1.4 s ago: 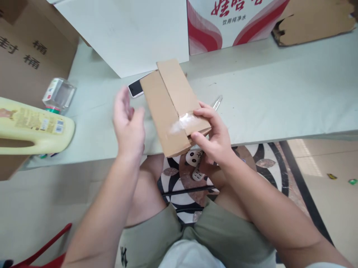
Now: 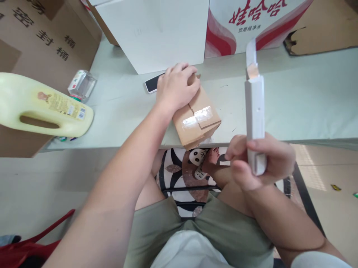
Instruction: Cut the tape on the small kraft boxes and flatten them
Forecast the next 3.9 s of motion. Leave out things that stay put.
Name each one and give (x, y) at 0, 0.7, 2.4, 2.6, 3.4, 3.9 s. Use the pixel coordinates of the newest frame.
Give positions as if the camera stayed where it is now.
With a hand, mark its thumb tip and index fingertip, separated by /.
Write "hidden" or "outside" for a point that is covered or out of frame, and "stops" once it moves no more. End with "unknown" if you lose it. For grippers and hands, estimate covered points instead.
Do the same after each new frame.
small kraft box: (194, 113) (194, 114) (193, 114) (193, 115) (169, 113) (173, 113)
white utility knife: (255, 115) (233, 151) (215, 152) (264, 158) (235, 121) (235, 121)
left hand: (200, 79)/(202, 69) (199, 80)/(203, 69) (195, 82)/(199, 74) (194, 83)/(198, 74) (141, 88)/(137, 93) (139, 139)/(142, 137)
right hand: (229, 158)/(237, 152) (225, 153)/(217, 152) (214, 169)/(206, 175) (241, 163)/(226, 163) (206, 120)/(204, 125) (187, 141)/(186, 118)

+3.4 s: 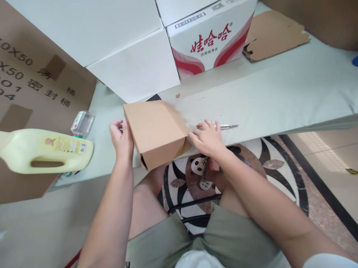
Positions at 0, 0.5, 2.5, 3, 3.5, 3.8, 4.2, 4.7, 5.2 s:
small kraft box: (157, 132) (158, 133) (132, 164) (126, 154) (149, 118) (177, 103) (332, 70) (272, 28) (272, 28)
left hand: (127, 119)/(126, 123) (130, 163)/(136, 160) (88, 176)/(101, 165) (78, 181)/(83, 170) (114, 141)/(114, 132) (115, 137)/(129, 131) (130, 127)/(141, 128) (122, 129)/(133, 130) (93, 145)/(103, 155)
right hand: (189, 133)/(190, 136) (173, 156)/(169, 136) (188, 123)/(184, 137) (175, 132)/(180, 133) (184, 121)/(185, 125) (204, 111)/(207, 117) (302, 110)/(316, 125) (249, 81)/(252, 80) (172, 115)/(173, 114)

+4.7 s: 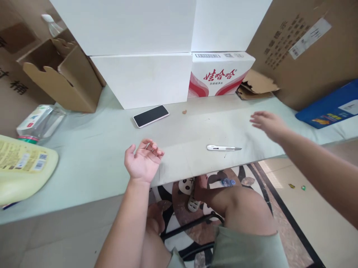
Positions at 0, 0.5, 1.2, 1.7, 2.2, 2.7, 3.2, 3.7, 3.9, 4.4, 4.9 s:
small kraft box: (63, 77) (63, 77) (71, 87) (138, 149) (165, 147) (172, 145) (171, 154) (170, 153) (156, 148) (164, 131) (170, 134)
left hand: (133, 140)/(148, 143) (94, 160)/(101, 174) (112, 159)/(98, 172) (51, 164)/(62, 160) (117, 149)/(124, 141) (142, 150)/(142, 143) (127, 151)/(137, 145) (143, 151)/(138, 149) (121, 146)/(119, 145) (131, 151)/(148, 144) (151, 145)/(161, 144)
right hand: (252, 114)/(254, 114) (187, 131)/(186, 130) (76, 96)/(70, 95) (168, 143)/(170, 154) (208, 158)/(197, 134) (195, 161)/(187, 149) (200, 149)/(213, 127) (203, 149)/(196, 133) (201, 146)/(200, 131) (191, 156)/(193, 130) (204, 154)/(193, 134)

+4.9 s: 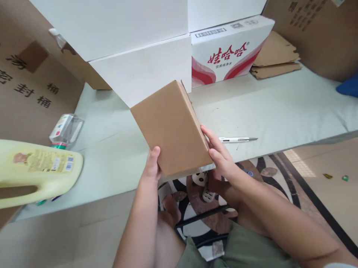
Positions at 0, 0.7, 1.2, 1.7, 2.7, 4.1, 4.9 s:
small kraft box: (173, 130) (183, 128) (175, 135) (174, 136) (173, 135) (174, 136) (177, 135)
white utility knife: (237, 139) (237, 139) (237, 139) (216, 133) (216, 192) (208, 178) (217, 189)
left hand: (154, 144)/(167, 141) (165, 142)/(157, 134) (161, 154)/(170, 139) (161, 155)/(170, 141) (161, 156)/(171, 141) (163, 156)/(172, 141) (165, 156)/(174, 140)
right hand: (210, 150)/(198, 128) (205, 153)/(198, 133) (217, 141)/(211, 131) (207, 142)/(199, 141) (217, 219)/(211, 210) (208, 204)/(204, 197) (216, 211)/(212, 209)

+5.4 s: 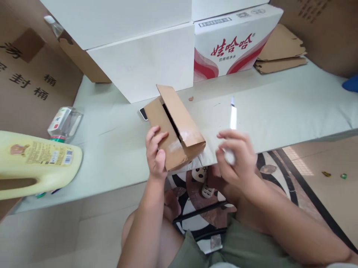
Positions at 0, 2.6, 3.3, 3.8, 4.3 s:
small kraft box: (173, 128) (162, 140) (221, 110) outside (279, 57)
white utility knife: (232, 132) (219, 128) stops
right hand: (218, 154)/(216, 154) (211, 127)/(214, 129) (252, 130)/(252, 136) (337, 70)/(348, 74) (258, 123)/(257, 116)

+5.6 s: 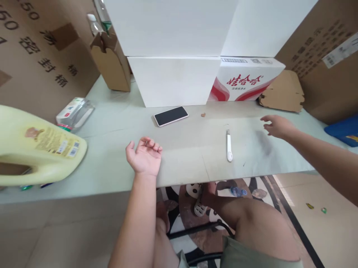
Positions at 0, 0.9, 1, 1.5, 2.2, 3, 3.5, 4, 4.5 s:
small kraft box: (111, 61) (102, 70) (105, 70) (90, 91) (188, 141) (194, 139) (184, 137) (187, 128) (198, 136)
left hand: (130, 138)/(145, 142) (114, 147)/(119, 145) (113, 146)/(118, 144) (101, 151)/(109, 149) (145, 146)/(156, 145) (164, 143)/(157, 128) (148, 139)/(151, 131) (158, 136)/(167, 137) (182, 146)/(185, 147)
right hand: (260, 120)/(254, 121) (111, 82)/(100, 64) (113, 77)/(105, 56) (119, 88)/(114, 88) (221, 151)/(213, 145) (220, 151)/(238, 124) (225, 144)/(223, 129) (207, 157)/(209, 130) (220, 152)/(212, 142)

